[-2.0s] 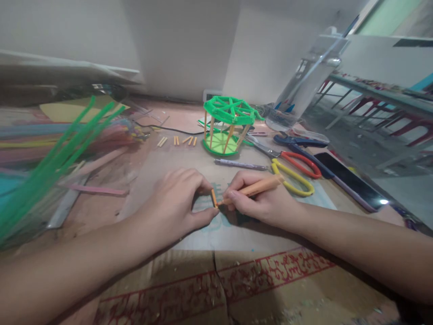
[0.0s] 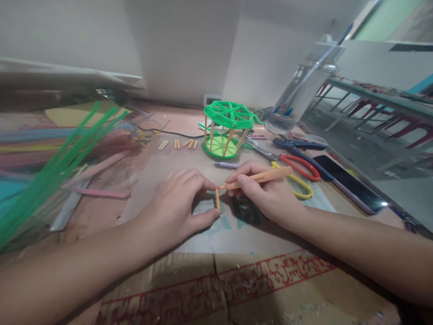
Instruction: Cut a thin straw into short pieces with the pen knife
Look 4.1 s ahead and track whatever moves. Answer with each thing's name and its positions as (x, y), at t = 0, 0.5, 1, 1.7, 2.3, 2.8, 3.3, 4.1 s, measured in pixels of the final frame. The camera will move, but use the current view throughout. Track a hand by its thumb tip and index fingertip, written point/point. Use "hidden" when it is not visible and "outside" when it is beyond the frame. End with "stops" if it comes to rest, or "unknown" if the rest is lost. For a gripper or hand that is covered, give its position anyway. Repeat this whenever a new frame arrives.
orange pen knife: (258, 179) (259, 179) (257, 180) (256, 187) (252, 175) (252, 176) (257, 175) (245, 183)
short orange straw piece: (217, 199) (218, 200) (217, 200) (216, 203) (174, 140) (175, 144) stops
short pale orange straw piece: (165, 144) (165, 144) (165, 144) (165, 144) (165, 144) (165, 144) (182, 152) (215, 206)
left hand: (215, 207)/(209, 198) (215, 208)/(210, 198) (215, 209)/(208, 200) (214, 211)/(208, 201) (184, 153)/(182, 144) (161, 151)/(170, 141) (184, 161)/(184, 156) (217, 217)/(213, 204)
right hand: (232, 179)/(229, 187) (231, 179)/(229, 185) (230, 183)/(228, 188) (226, 188)/(229, 197) (228, 174)/(226, 184) (226, 177)/(224, 188) (233, 171)/(228, 179) (221, 189)/(226, 197)

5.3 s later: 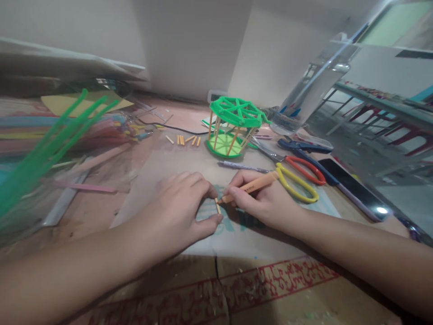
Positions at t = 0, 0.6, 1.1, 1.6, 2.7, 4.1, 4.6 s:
left hand: (218, 216)/(212, 203) (218, 214)/(213, 203) (210, 189)/(203, 203) (218, 214)/(215, 203) (217, 214)/(212, 205) stops
right hand: (227, 193)/(231, 200) (227, 202)/(233, 208) (230, 188)/(235, 195) (228, 193)/(232, 199) (226, 192)/(231, 199) (225, 196)/(231, 202) (225, 197)/(232, 204)

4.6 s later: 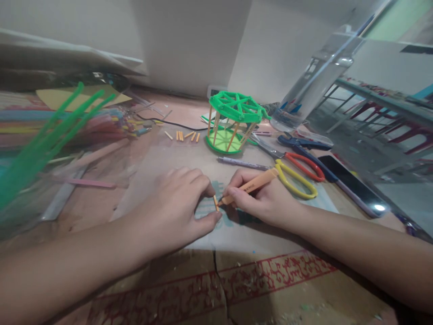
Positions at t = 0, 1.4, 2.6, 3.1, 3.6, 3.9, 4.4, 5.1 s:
left hand: (215, 210)/(210, 201) (214, 210)/(210, 199) (213, 209)/(208, 201) (214, 208)/(207, 201) (217, 194)/(209, 199) stops
right hand: (224, 192)/(230, 200) (222, 188)/(226, 195) (222, 188)/(227, 193) (223, 202)/(230, 205) (224, 196)/(232, 201) (224, 191)/(229, 196) (225, 193)/(231, 199) (226, 197)/(232, 202)

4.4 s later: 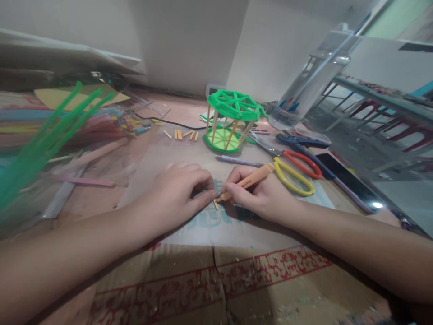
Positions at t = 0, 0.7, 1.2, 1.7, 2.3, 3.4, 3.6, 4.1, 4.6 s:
orange pen knife: (247, 181) (248, 185) (248, 183) (248, 183) (247, 184) (246, 180) (256, 182) (292, 178) (244, 173)
short pale orange straw piece: (216, 204) (215, 204) (214, 205) (214, 204) (215, 204) (214, 200) (216, 202) (215, 196) (212, 195)
left hand: (215, 193)/(209, 196) (215, 193)/(208, 196) (214, 193)/(206, 197) (214, 193)/(206, 197) (214, 193)/(206, 197) (214, 210)/(209, 196) (215, 211)/(210, 197) (215, 208)/(209, 193) (212, 206)/(207, 192)
right hand: (223, 190)/(229, 196) (224, 194)/(230, 199) (221, 191)/(228, 198) (223, 193)/(229, 199) (222, 194)/(229, 199) (223, 182)/(230, 190) (231, 184)/(229, 192) (268, 160)/(241, 181) (219, 177)/(227, 184)

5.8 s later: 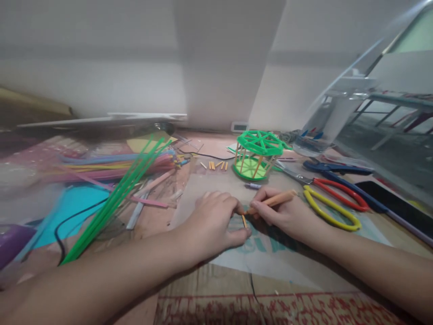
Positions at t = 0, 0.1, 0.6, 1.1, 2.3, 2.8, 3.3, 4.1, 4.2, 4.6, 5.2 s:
orange pen knife: (272, 201) (272, 202) (272, 204) (271, 202) (272, 206) (273, 207) (272, 206) (272, 213) stops
left hand: (245, 233)/(239, 217) (245, 232)/(239, 217) (245, 231)/(236, 220) (244, 231)/(236, 220) (242, 231)/(234, 220) (243, 231)/(235, 220) (243, 216)/(237, 221) stops
right hand: (249, 204)/(256, 212) (249, 205)/(256, 212) (248, 208)/(258, 214) (245, 207)/(256, 211) (248, 214)/(258, 217) (249, 214)/(259, 218) (250, 211)/(259, 216) (244, 222)/(260, 224) stops

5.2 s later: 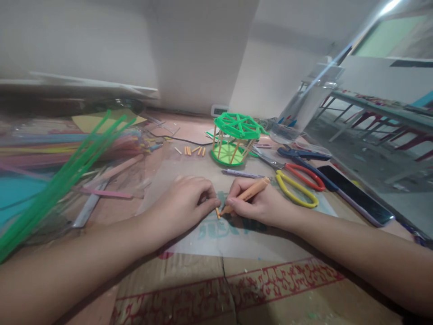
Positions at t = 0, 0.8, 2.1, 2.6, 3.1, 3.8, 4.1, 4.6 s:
orange pen knife: (246, 195) (246, 192) (281, 178) (244, 186) (244, 186) (251, 174) (250, 175) (243, 172)
bunch of long green straws: (60, 179) (60, 179) (60, 179) (60, 179) (60, 179) (24, 197) hidden hidden
left hand: (219, 201)/(210, 206) (219, 211)/(212, 206) (214, 218)/(212, 205) (214, 217)/(212, 205) (215, 218)/(212, 206) (116, 165)/(79, 170) unknown
right hand: (218, 207)/(233, 207) (221, 199)/(231, 202) (248, 188)/(248, 191) (222, 193)/(231, 194) (223, 193)/(230, 196) (232, 166)/(227, 179) (232, 166)/(226, 179) (224, 166)/(226, 173)

